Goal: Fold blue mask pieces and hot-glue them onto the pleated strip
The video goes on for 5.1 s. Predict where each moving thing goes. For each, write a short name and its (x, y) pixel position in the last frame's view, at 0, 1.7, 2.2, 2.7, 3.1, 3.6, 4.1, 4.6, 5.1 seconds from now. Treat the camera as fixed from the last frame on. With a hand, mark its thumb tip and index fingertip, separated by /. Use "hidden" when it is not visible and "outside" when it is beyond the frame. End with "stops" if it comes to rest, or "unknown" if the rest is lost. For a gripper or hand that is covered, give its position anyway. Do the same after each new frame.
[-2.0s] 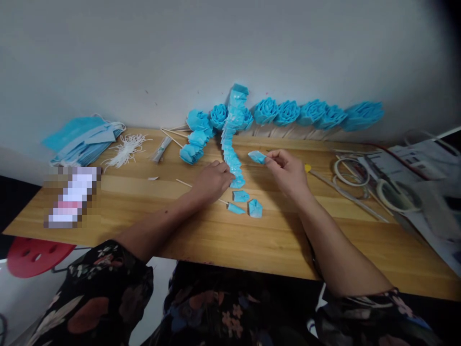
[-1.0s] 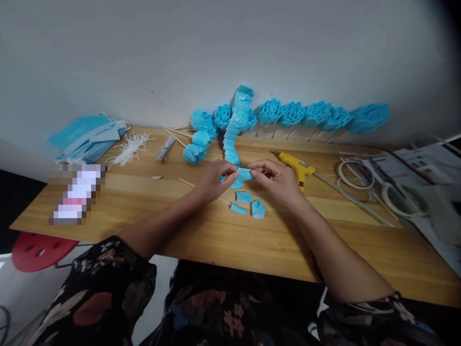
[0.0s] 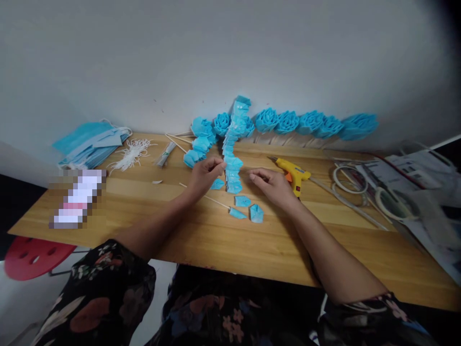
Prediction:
folded blue mask piece: (234, 164) (243, 175) (260, 163) (254, 164) (246, 170) (244, 168) (235, 162) (235, 161) (240, 167)
left hand: (228, 163)/(222, 170) (238, 175)/(229, 184) (228, 164)/(222, 174) (224, 170)/(218, 178) (223, 167)/(218, 176) (227, 166)/(224, 177) (228, 165)/(223, 169) (228, 164)/(222, 170) (238, 169)/(229, 175)
right hand: (249, 175)/(245, 176) (243, 182)/(237, 166) (258, 171)/(253, 158) (254, 171)/(251, 159) (245, 178)/(242, 163) (244, 177)/(242, 162) (246, 177)/(242, 170) (244, 183)/(242, 185) (246, 174)/(248, 172)

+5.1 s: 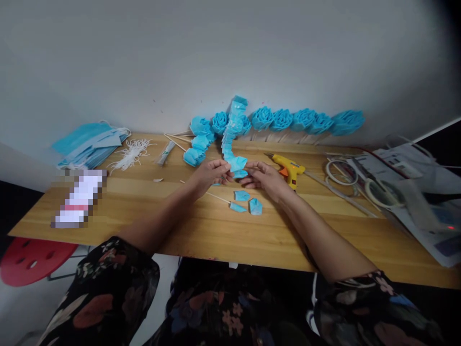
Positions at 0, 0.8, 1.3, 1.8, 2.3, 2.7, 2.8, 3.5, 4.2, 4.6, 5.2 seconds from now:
folded blue mask piece: (238, 163) (239, 161) (237, 162) (236, 162) (238, 164) (240, 163) (240, 164) (248, 176) (260, 196) (260, 191) (256, 186)
left hand: (237, 165)/(228, 171) (234, 167)/(228, 170) (234, 166)/(228, 171) (231, 165)/(228, 170) (233, 168)/(230, 172) (234, 166)/(230, 171) (235, 167)/(231, 172) (225, 155)/(226, 161) (231, 160)/(231, 166) (234, 163)/(231, 174) (238, 169)/(230, 174)
right hand: (244, 170)/(246, 168) (245, 169)/(243, 164) (239, 181)/(237, 173) (245, 178)/(238, 177) (243, 179)/(239, 181) (255, 168)/(252, 166) (252, 168)/(250, 163) (255, 169)/(251, 173) (245, 171)/(250, 183) (248, 169)/(253, 181) (251, 166)/(250, 174)

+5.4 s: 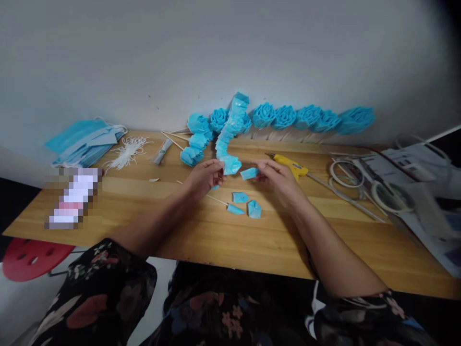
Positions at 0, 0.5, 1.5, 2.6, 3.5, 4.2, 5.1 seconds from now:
long pleated blue strip: (223, 140) (224, 139) (224, 139) (226, 133) stops
folded blue mask piece: (249, 174) (242, 183) stops
yellow hot glue gun: (292, 167) (292, 167) (292, 167) (322, 143) (299, 149) (293, 162) (273, 172)
left hand: (228, 162)/(222, 167) (227, 162)/(221, 166) (226, 159)/(221, 164) (227, 156)/(219, 162) (236, 161)/(229, 168) (237, 155)/(231, 159) (233, 154)/(231, 156)
right hand: (255, 164)/(250, 164) (248, 182)/(241, 174) unknown

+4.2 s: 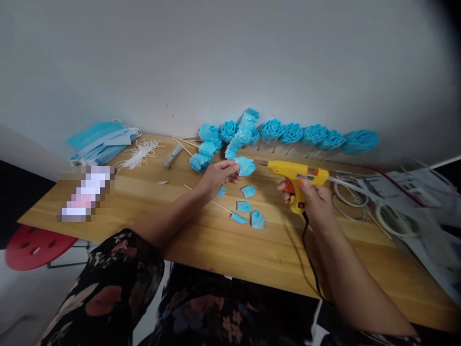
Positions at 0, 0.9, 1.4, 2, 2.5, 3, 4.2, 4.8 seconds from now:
yellow hot glue gun: (298, 177) (278, 185) (277, 185) (278, 184) (281, 182) (283, 181) (294, 178) (295, 182)
right hand: (300, 179)/(284, 187) (276, 191)/(266, 198) (274, 191)/(269, 199) (274, 190)/(270, 199) (279, 188)/(274, 198) (279, 187)/(275, 198) (297, 176)/(300, 194) (253, 186)/(249, 187)

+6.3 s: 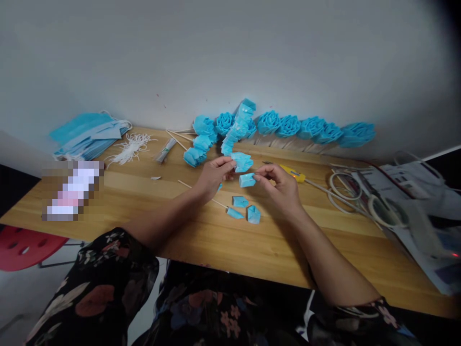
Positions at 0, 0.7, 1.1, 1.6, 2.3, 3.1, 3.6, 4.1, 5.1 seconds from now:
left hand: (240, 161)/(236, 164) (242, 164)/(239, 167) (243, 161)/(241, 164) (245, 168)/(240, 164) (242, 166)/(239, 163) (247, 170)/(247, 169) (245, 174)/(244, 168) (247, 179)/(246, 171) (246, 176)/(243, 167)
right hand: (254, 176)/(254, 175) (254, 173)/(254, 171) (255, 174)/(254, 172) (254, 174)/(254, 173) (265, 164)/(258, 170) (247, 176)/(252, 183) (250, 174)/(249, 183) (245, 180)/(248, 183) (250, 177)/(259, 186)

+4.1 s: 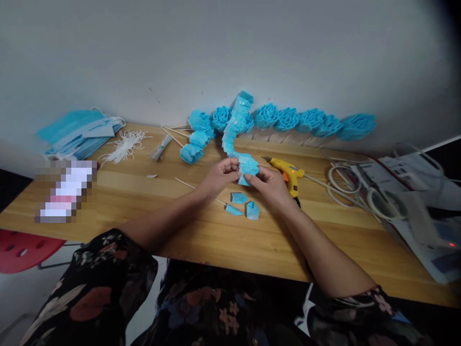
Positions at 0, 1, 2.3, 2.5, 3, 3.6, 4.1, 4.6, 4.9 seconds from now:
left hand: (245, 175)/(244, 167) (244, 172)/(241, 163) (241, 169)/(239, 158) (242, 170)/(241, 160) (243, 169)/(243, 159) (239, 171)/(241, 157) (241, 173)/(243, 158) (244, 174)/(244, 158) (246, 177)/(247, 161)
right hand: (243, 176)/(246, 179) (249, 173)/(258, 181) (252, 167)/(251, 174) (247, 172)/(252, 179) (248, 174)/(253, 179) (250, 172)/(252, 178) (248, 173)/(254, 181) (252, 168)/(250, 174) (251, 171)/(257, 178)

